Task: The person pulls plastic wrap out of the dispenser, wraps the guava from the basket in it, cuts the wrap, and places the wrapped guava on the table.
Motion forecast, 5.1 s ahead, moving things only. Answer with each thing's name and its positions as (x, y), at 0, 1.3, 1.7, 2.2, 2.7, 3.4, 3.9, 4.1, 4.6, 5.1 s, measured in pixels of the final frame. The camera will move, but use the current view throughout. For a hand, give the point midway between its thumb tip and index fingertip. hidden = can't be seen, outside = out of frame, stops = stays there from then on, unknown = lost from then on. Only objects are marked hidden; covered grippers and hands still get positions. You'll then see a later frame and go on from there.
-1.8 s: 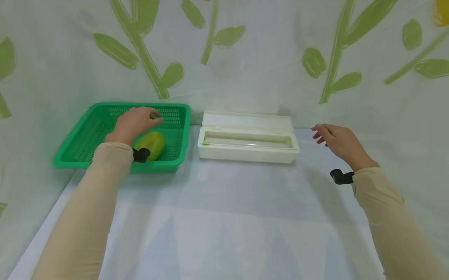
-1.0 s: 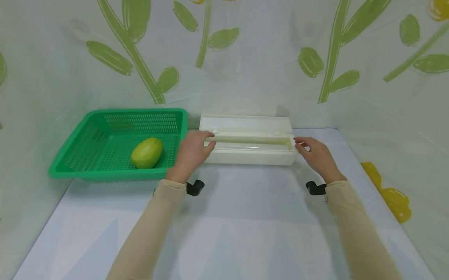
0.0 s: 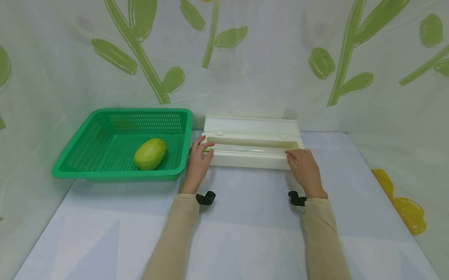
clear plastic wrap sheet: (250, 150) (250, 149) (251, 149) (253, 150) (252, 154) (251, 159) stops
left hand: (212, 147) (211, 147) (212, 146) (211, 145) (210, 155) (201, 159) (214, 159) (215, 161) (214, 159) (213, 157)
right hand: (287, 155) (290, 150) (292, 149) (295, 149) (292, 162) (300, 162) (290, 161) stops

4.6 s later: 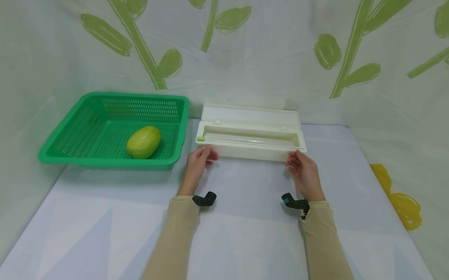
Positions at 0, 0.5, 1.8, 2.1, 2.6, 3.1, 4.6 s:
left hand: (211, 150) (211, 148) (211, 150) (211, 149) (211, 147) (211, 145) (209, 141)
right hand: (293, 152) (291, 152) (296, 152) (297, 151) (299, 150) (303, 149) (313, 145)

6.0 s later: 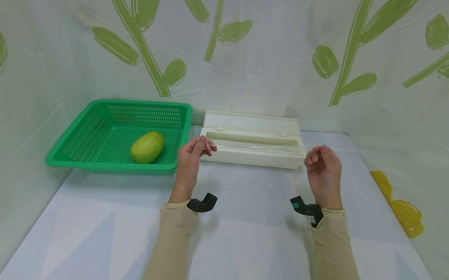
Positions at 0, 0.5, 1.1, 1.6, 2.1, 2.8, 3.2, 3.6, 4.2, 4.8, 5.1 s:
right hand: (320, 149) (321, 148) (324, 148) (325, 148) (327, 149) (331, 148) (333, 148) (336, 148) (341, 149) (348, 151) (351, 151)

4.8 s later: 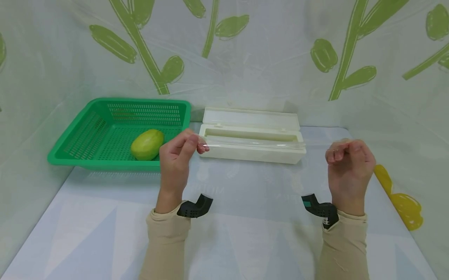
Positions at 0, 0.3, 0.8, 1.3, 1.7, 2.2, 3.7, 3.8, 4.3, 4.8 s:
clear plastic wrap sheet: (260, 145) (260, 145) (260, 145) (261, 146) (262, 147) (262, 150) (254, 198) (254, 202) (252, 201) (250, 199)
left hand: (196, 144) (195, 145) (193, 145) (192, 147) (191, 150) (190, 155) (189, 251) (189, 253) (193, 260) (193, 260)
right hand: (345, 145) (348, 146) (351, 148) (357, 149) (361, 152) (366, 154) (332, 225) (329, 232) (317, 248) (304, 261)

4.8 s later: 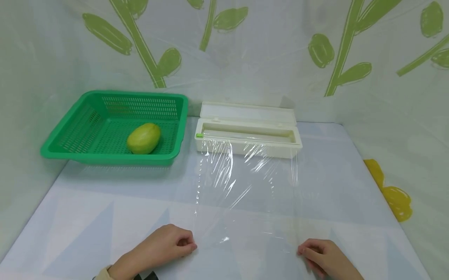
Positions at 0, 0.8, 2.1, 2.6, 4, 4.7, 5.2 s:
green guava: (144, 138) (144, 138) (144, 138) (144, 138) (144, 138) (153, 133) (155, 134)
left hand: (192, 253) (191, 254) (188, 221) (202, 174) (160, 131) stops

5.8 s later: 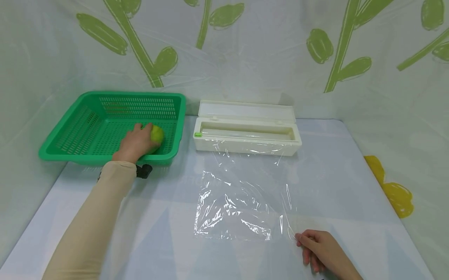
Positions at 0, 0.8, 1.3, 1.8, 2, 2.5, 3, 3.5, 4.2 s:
green guava: (154, 136) (155, 131) (157, 122) (158, 122) (156, 125) (153, 127) (156, 124) (169, 121) (192, 124)
left hand: (152, 133) (154, 127) (154, 117) (156, 117) (153, 118) (148, 119) (150, 116) (163, 115) (189, 121)

